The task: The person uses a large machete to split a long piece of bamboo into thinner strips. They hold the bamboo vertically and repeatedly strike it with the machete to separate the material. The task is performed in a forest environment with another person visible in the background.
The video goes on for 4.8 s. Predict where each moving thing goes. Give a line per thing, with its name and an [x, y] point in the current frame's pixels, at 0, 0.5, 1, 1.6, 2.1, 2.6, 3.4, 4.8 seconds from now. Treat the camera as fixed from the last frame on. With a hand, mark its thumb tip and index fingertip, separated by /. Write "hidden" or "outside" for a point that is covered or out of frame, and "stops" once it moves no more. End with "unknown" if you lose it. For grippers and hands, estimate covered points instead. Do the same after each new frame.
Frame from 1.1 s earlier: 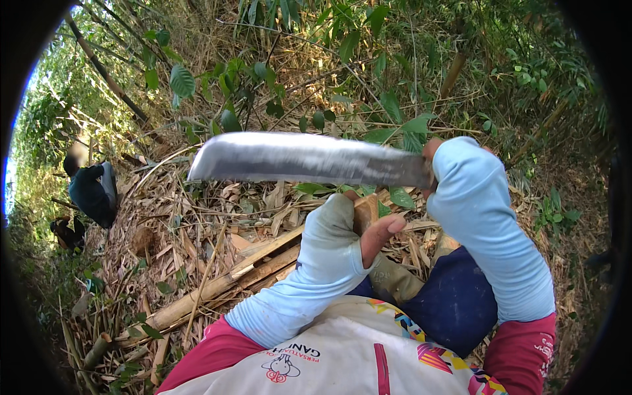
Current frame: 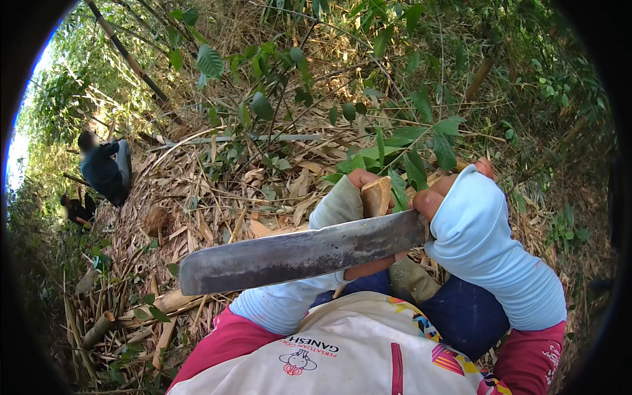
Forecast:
large steel machete: [316, 253] [308, 256] [310, 257] [310, 263] [312, 265] [316, 264] [316, 274] [317, 272]
split bamboo piece: [375, 197] [367, 200] [371, 205] [372, 205] [375, 211] [383, 216] [385, 219] [392, 218]
left hand: [403, 253]/[384, 190] [398, 290]/[377, 197] [390, 284]/[397, 185] [394, 297]/[394, 191] [413, 284]/[405, 192] [420, 278]/[413, 194] [428, 288]/[407, 192] [430, 280]/[413, 209]
right hand: [433, 228]/[424, 210] [422, 218]/[417, 205] [414, 218]/[421, 218] [420, 225]/[420, 216] [417, 237]/[427, 222] [422, 231]/[430, 218] [429, 241]/[434, 229] [408, 277]/[438, 227]

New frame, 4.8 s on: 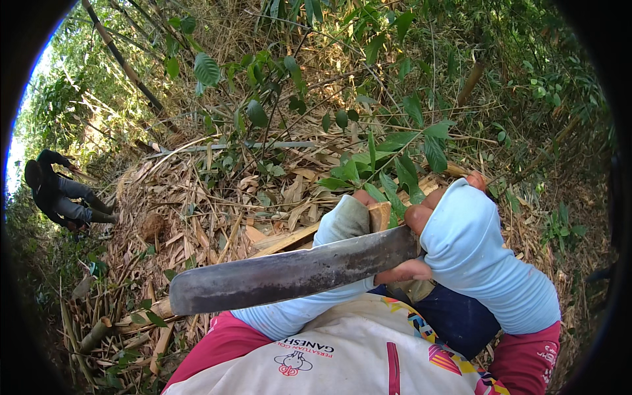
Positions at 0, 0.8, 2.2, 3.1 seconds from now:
left hand: [419, 273]/[399, 207] [411, 278]/[390, 206] [424, 293]/[399, 203] [414, 245]/[394, 194]
right hand: [398, 274]/[425, 224] [397, 281]/[423, 228] [402, 251]/[417, 235] [411, 244]/[422, 224]

